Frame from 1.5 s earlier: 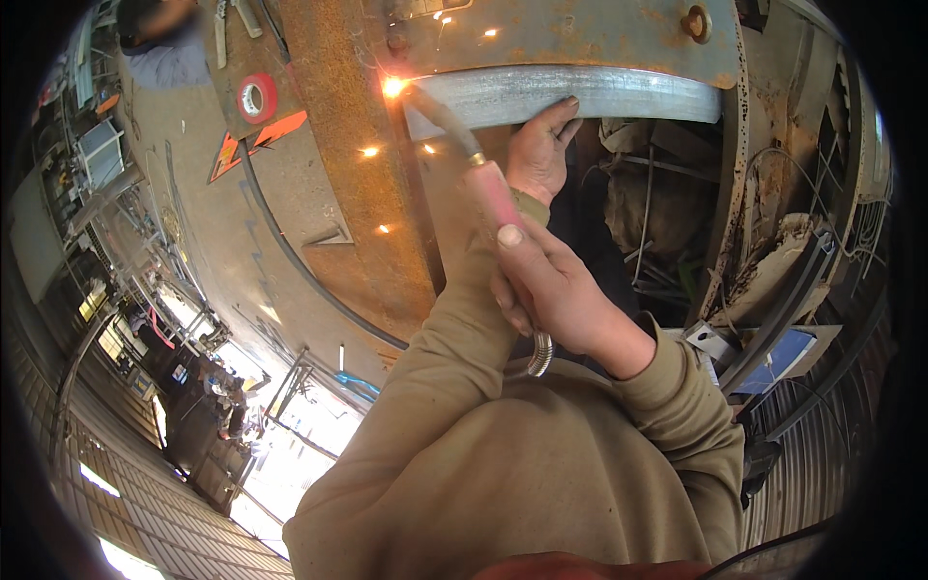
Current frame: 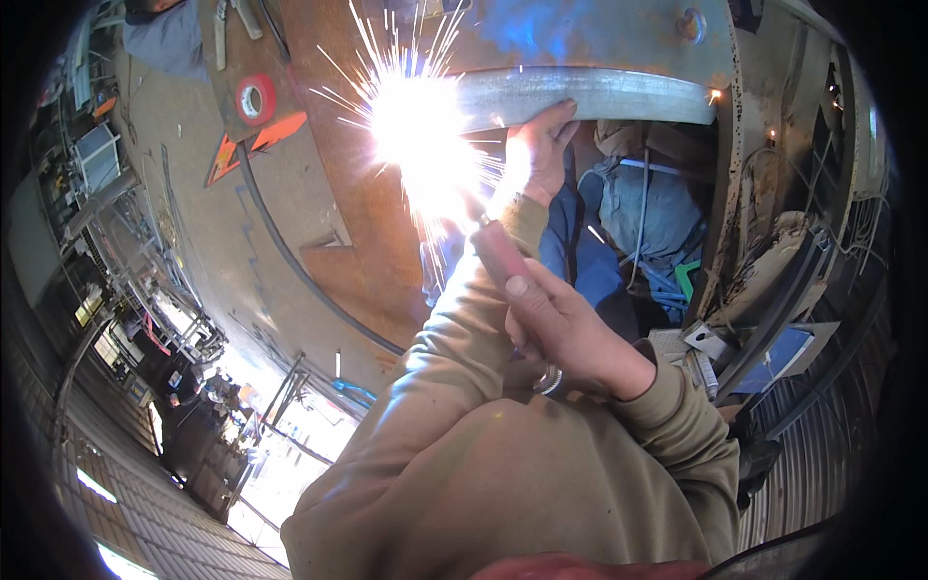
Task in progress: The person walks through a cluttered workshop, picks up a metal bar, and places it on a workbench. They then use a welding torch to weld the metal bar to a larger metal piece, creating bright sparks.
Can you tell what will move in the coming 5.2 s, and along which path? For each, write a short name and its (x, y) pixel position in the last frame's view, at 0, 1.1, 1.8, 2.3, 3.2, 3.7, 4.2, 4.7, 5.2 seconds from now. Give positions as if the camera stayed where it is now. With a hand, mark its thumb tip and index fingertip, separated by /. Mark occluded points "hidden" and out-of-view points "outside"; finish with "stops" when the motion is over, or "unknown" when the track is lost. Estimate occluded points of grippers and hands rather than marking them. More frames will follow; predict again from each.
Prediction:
welding torch with pink-red handle: (497, 251) (531, 244) (502, 245) (504, 248) (507, 245) (507, 243) (506, 244) (505, 257) (500, 249)
right hand: (512, 280)/(493, 266) (545, 267)/(512, 265) (518, 275)/(496, 270) (518, 273)/(494, 272) (522, 275)/(497, 270) (520, 271)/(496, 271) (518, 270)/(495, 264) (513, 289)/(496, 274) (514, 274)/(491, 279)

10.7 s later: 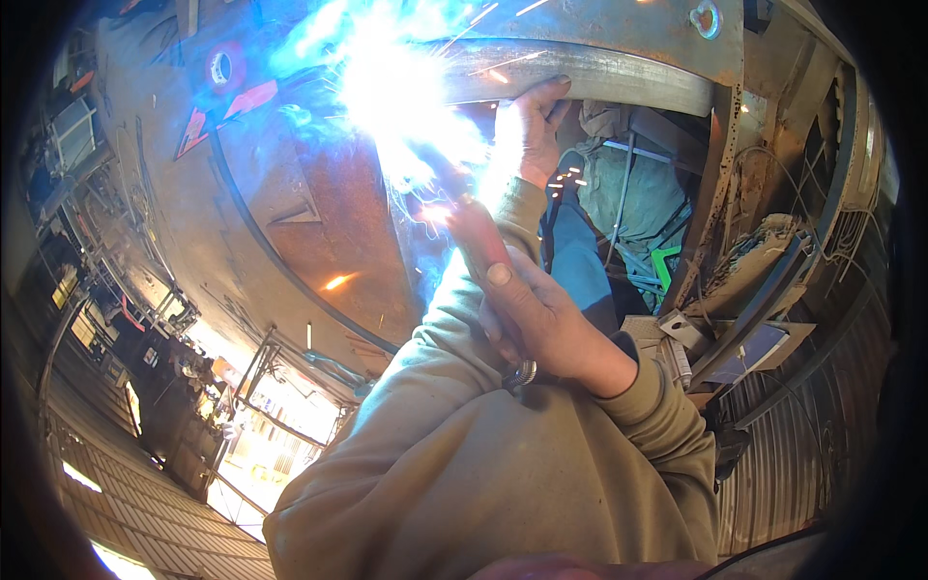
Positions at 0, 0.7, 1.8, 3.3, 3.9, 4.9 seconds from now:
welding torch with pink-red handle: (477, 232) (482, 233) (466, 251) (467, 247) (466, 247) (522, 251)
right hand: (495, 264)/(467, 255) (497, 265)/(469, 262) (474, 283)/(462, 266) (481, 278)/(460, 267) (478, 281)/(457, 270) (537, 282)/(497, 268)

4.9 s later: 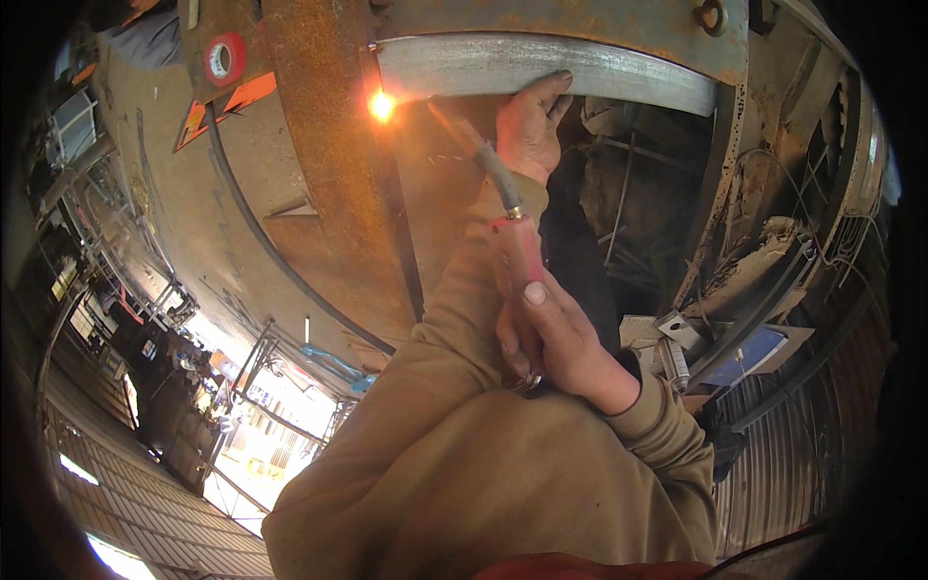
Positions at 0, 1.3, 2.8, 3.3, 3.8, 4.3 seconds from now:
welding torch with pink-red handle: (519, 248) (695, 233) (701, 153) stops
left hand: (557, 78)/(550, 65) (629, 114)/(618, 91) (599, 112)/(595, 64) (599, 113)/(590, 62) (599, 111)/(595, 62) (602, 113)/(598, 64)
right hand: (533, 279)/(493, 264) (705, 246)/(682, 219) (687, 161)/(682, 159) stops

